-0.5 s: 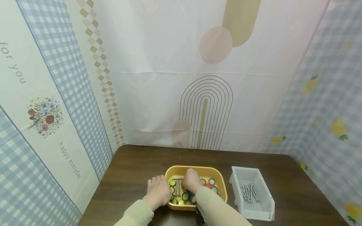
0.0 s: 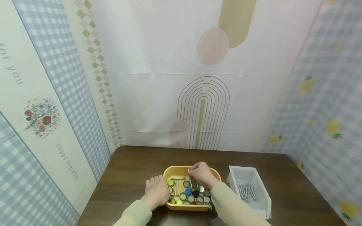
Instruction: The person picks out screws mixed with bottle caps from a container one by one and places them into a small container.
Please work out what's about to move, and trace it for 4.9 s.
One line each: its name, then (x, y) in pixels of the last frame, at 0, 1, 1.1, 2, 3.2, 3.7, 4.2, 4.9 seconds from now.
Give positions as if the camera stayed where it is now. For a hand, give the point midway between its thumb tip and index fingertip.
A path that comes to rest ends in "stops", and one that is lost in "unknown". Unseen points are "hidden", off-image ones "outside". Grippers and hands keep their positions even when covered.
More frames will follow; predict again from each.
long silver screw: (191, 181) (228, 177) (232, 177) (250, 186) hidden hidden hidden hidden
right hand: (190, 173) (229, 171) (232, 170) (248, 177) (239, 173) (210, 172) (185, 184) (182, 186)

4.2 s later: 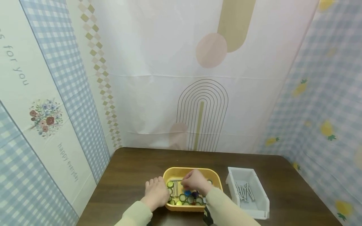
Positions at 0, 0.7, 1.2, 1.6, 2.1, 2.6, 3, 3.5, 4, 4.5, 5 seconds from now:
long silver screw: (178, 188) (178, 188) (178, 188) (179, 188) (179, 188) (180, 190) (184, 182) (218, 176) (240, 179) (246, 184) (246, 185)
right hand: (184, 184) (182, 186) (183, 188) (183, 188) (183, 187) (184, 186) (186, 182) (218, 174) (240, 177) (246, 180) (247, 181)

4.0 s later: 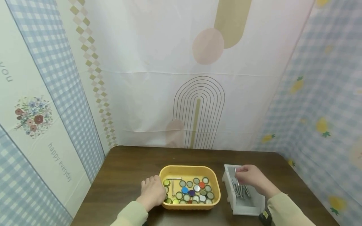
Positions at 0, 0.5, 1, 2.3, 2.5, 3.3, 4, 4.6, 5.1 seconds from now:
long silver screw: (236, 176) (243, 181) (243, 182) hidden hidden hidden hidden hidden hidden
right hand: (237, 174) (242, 178) (243, 179) (241, 176) (235, 172) (192, 176) (177, 186) stops

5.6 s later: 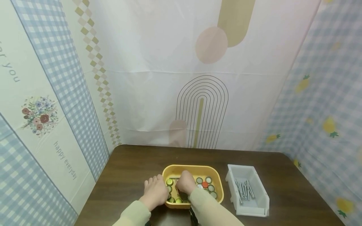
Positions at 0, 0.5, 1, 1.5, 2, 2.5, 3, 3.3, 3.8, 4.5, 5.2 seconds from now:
long silver screw: (178, 190) (178, 190) (185, 179) (212, 172) (235, 172) (245, 177) (246, 179) (248, 179) (248, 180) hidden hidden
right hand: (181, 186) (182, 186) (186, 178) (212, 171) (235, 170) (245, 174) (247, 176) (248, 176) (249, 176) (239, 170) (189, 171)

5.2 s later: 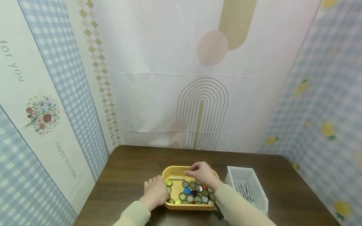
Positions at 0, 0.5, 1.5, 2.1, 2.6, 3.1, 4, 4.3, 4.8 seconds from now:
long silver screw: (178, 180) (178, 180) (179, 180) (179, 180) (178, 180) (179, 181) (178, 181) (178, 181) (193, 172)
right hand: (189, 172) (179, 178) (183, 181) (183, 182) (183, 182) (182, 183) (181, 184) (181, 184) (195, 175)

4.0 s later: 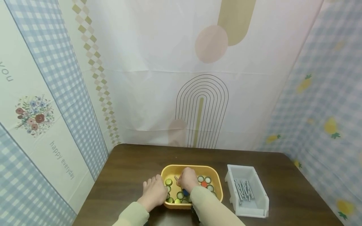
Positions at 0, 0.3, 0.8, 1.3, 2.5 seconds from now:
long silver screw: (178, 180) (177, 180) (192, 171) (235, 173) (242, 179)
right hand: (180, 183) (180, 183) (195, 174) (236, 174) (245, 180)

